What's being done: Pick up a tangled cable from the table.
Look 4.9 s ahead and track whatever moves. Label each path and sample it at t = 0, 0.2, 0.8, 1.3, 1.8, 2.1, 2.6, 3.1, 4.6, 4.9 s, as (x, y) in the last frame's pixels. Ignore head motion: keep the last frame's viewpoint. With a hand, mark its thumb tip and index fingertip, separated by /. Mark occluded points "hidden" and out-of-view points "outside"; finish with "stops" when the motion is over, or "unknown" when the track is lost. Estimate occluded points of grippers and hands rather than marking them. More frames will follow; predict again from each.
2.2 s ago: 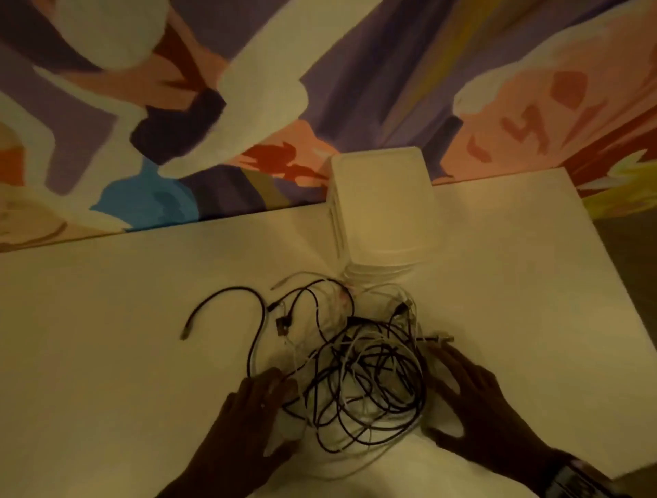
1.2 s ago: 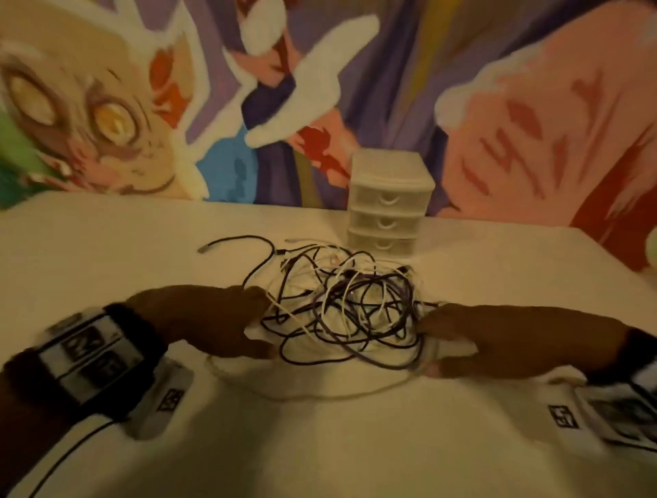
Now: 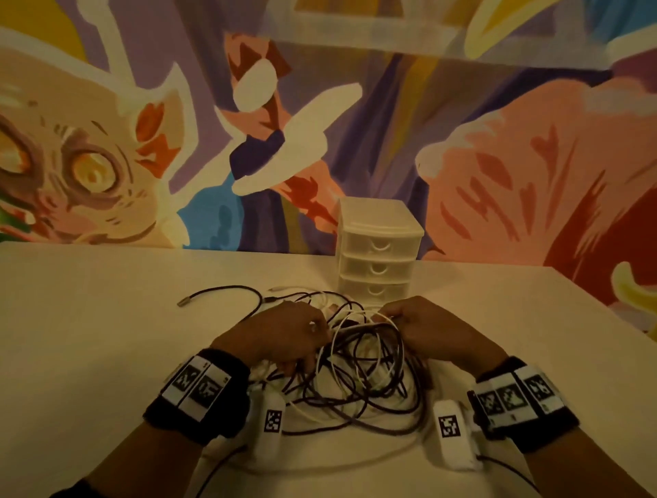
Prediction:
tangle of black and white cables: (354, 365) (353, 368) (346, 369) (346, 367) (336, 341) (346, 340) (350, 349) (358, 356) (354, 362) (351, 362)
thin black USB cable: hidden hidden hidden hidden (376, 289) (376, 291) (370, 252) (422, 271) (400, 278) (416, 290)
left hand: (334, 333)/(325, 341) (335, 343)/(327, 341) (333, 358)/(325, 350) (333, 352)/(332, 345) (304, 306)/(292, 297) (356, 264)/(364, 251) (370, 260)/(379, 254) (366, 288)/(371, 300) (364, 286)/(371, 296) (350, 312)/(363, 287)
right hand: (377, 330)/(377, 342) (371, 334)/(376, 346) (358, 330)/(353, 328) (353, 335)/(358, 326) (418, 287)/(418, 277) (410, 298)/(413, 289) (411, 291)/(408, 286) (486, 260)/(456, 258) (385, 315)/(388, 329) (384, 327)/(388, 341)

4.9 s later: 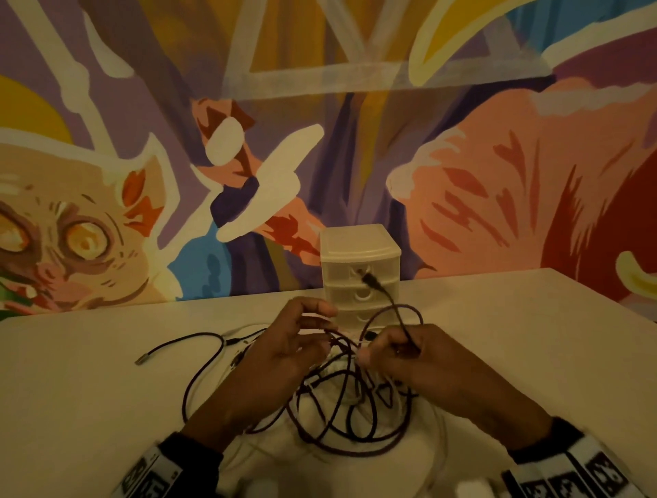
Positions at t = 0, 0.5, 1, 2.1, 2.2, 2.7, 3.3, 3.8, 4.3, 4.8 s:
tangle of black and white cables: (339, 395) (337, 393) (311, 386) (301, 414) (297, 412) (310, 381) (354, 380) (324, 393) (303, 398) (313, 401)
thin black USB cable: (388, 309) (382, 260) (420, 313) (356, 350) (350, 348) (402, 288) (410, 284) (415, 351) (350, 304) (349, 309)
left hand: (325, 341)/(335, 313) (342, 354)/(352, 351) (307, 320)/(295, 339) (318, 393)/(312, 401) (319, 393)/(314, 403) (283, 349)/(295, 330) (351, 334)/(360, 343) (326, 345)/(334, 355) (284, 297)/(292, 316) (331, 337)/(329, 333)
right hand: (358, 352)/(367, 367) (443, 269)/(423, 272) (435, 294)/(434, 285) (344, 382)/(333, 384) (348, 373)/(342, 376) (413, 268)/(425, 267) (438, 251)/(454, 259) (405, 280)/(398, 316) (399, 273)/(382, 305) (372, 289)/(364, 313)

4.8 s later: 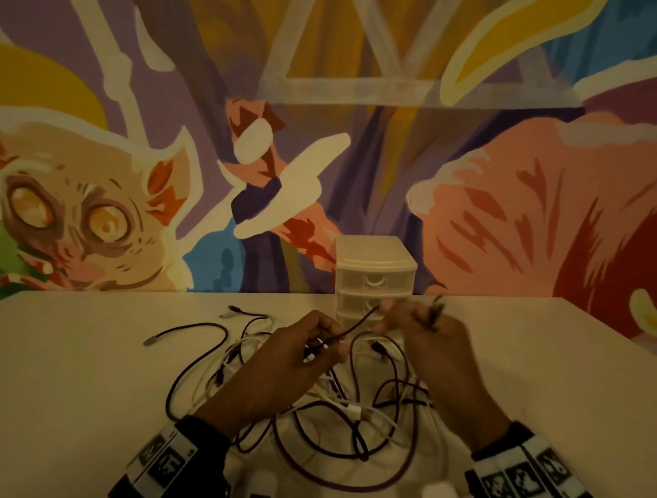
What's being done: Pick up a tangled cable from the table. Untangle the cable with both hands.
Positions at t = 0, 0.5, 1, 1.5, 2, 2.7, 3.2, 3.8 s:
thin black USB cable: (364, 318) (421, 298) (405, 300) (396, 310) (351, 267) (386, 299) (389, 315) (290, 339)
left hand: (345, 345)/(342, 340) (348, 351)/(350, 363) (337, 349)/(337, 356) (340, 344)/(348, 337) (173, 251)/(178, 246) (397, 342)/(400, 328) (393, 344)/(395, 350) (224, 326)/(200, 372)
right hand: (390, 301)/(380, 324) (365, 326)/(351, 342) (413, 291)/(397, 308) (401, 297)/(379, 316) (475, 265)/(443, 286) (461, 273)/(416, 268) (469, 273)/(437, 278) (459, 299)/(433, 303)

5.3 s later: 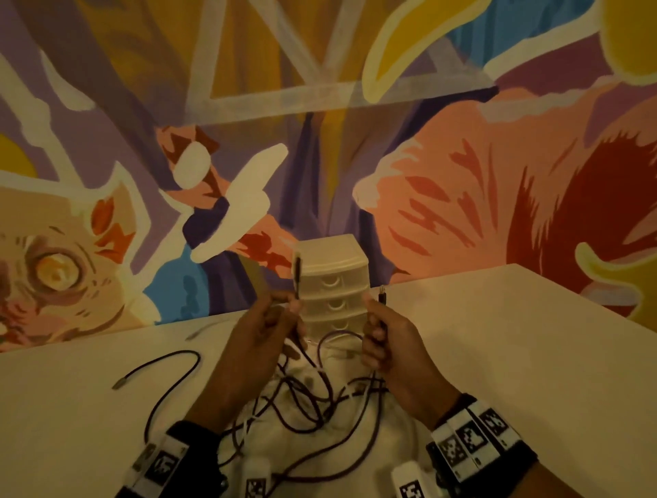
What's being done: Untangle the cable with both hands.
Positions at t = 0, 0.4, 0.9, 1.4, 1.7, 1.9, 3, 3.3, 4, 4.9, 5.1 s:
tangle of black and white cables: (308, 395) (308, 395) (308, 395) (297, 414) (298, 394) (289, 390) (306, 402) (306, 408) (306, 413) (316, 411) (315, 410)
thin black USB cable: (344, 439) (326, 457) (324, 477) (335, 470) (363, 429) (368, 427) (393, 442) (371, 443) (384, 437) (366, 445) (374, 445)
second black USB cable: (300, 334) (309, 347) (309, 353) (342, 365) (313, 335) (317, 326) (318, 317) (328, 341) (335, 331) (339, 316) (371, 295)
left hand: (294, 306)/(302, 307) (311, 347)/(315, 346) (311, 349)/(324, 357) (345, 405)/(354, 404) (319, 349)/(319, 354) (326, 349)/(333, 342) (320, 356)/(328, 363) (330, 372)/(329, 375) (326, 370)/(324, 370) (326, 363)/(323, 353) (326, 368)/(322, 357)
right hand: (365, 298)/(380, 324) (332, 312)/(331, 330) (329, 315)/(317, 321) (357, 287)/(339, 294) (349, 293)/(354, 317) (316, 320)/(315, 320) (316, 330)/(318, 350) (335, 306)/(339, 326) (342, 305)/(344, 334) (359, 281)/(358, 298) (359, 289)/(355, 320)

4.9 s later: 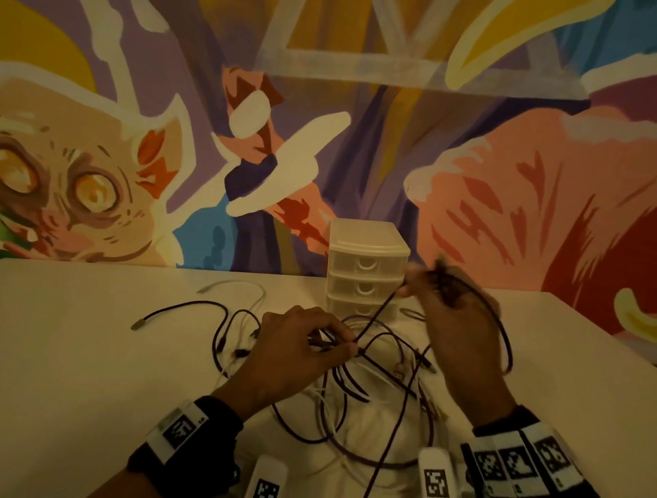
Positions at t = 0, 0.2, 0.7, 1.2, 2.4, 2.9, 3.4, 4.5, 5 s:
tangle of black and white cables: (339, 390) (336, 388) (339, 390) (335, 392) (332, 374) stops
thin black USB cable: (392, 436) (396, 438) (393, 446) (410, 450) (337, 476) (401, 418) (404, 413) (453, 314) (352, 293)
second black USB cable: (390, 300) (427, 286) (466, 260) (478, 379) (327, 321) (318, 311) (332, 314) (437, 310) (347, 289)
left hand: (360, 345)/(354, 334) (357, 350)/(352, 338) (356, 349)/(350, 337) (352, 346)/(349, 339) (131, 243)/(134, 249) (452, 380)/(474, 384) (451, 286)/(445, 276) (425, 355)/(427, 314) (319, 252)/(330, 248)
right hand: (417, 269)/(409, 287) (410, 278)/(397, 309) (447, 258)/(443, 279) (361, 319)/(357, 335) (479, 254)/(461, 271) (519, 291)/(487, 293) (561, 289)/(529, 283) (568, 246)/(558, 269) (460, 257)/(467, 295)

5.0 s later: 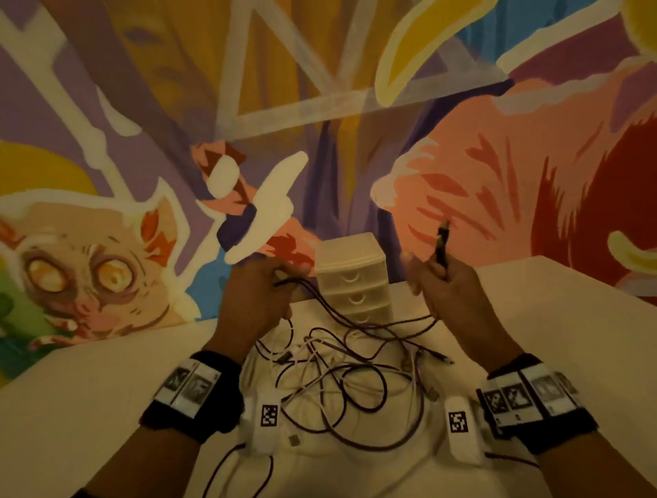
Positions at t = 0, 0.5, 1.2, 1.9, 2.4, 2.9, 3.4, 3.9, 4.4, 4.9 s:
tangle of black and white cables: (339, 380) (339, 380) (339, 380) (339, 380) (339, 380) (339, 380) (339, 380) (348, 389) (346, 385) (341, 372)
thin black USB cable: (328, 308) (326, 274) (314, 285) (278, 426) (282, 435) (365, 374) (388, 453) (387, 471) (402, 461) (392, 465)
second black USB cable: (323, 306) (321, 275) (312, 272) (261, 405) (317, 419) (360, 372) (383, 450) (369, 428) (381, 418) (364, 410)
left hand: (296, 281)/(304, 275) (321, 276)/(305, 282) (213, 306)/(226, 328) (292, 279)/(299, 277) (382, 278)/(372, 281) (375, 334)/(388, 401) (364, 466)/(366, 478) (404, 362)/(408, 358) (430, 393)/(439, 386) (379, 314)/(378, 306)
right hand: (406, 256)/(423, 285) (376, 280)/(382, 294) (440, 264)/(437, 268) (368, 275)/(379, 313) (350, 308)/(388, 352) (481, 215)/(495, 273) (398, 277)/(366, 303) (434, 284)/(403, 299) (460, 263)/(431, 290) (451, 265)/(428, 287)

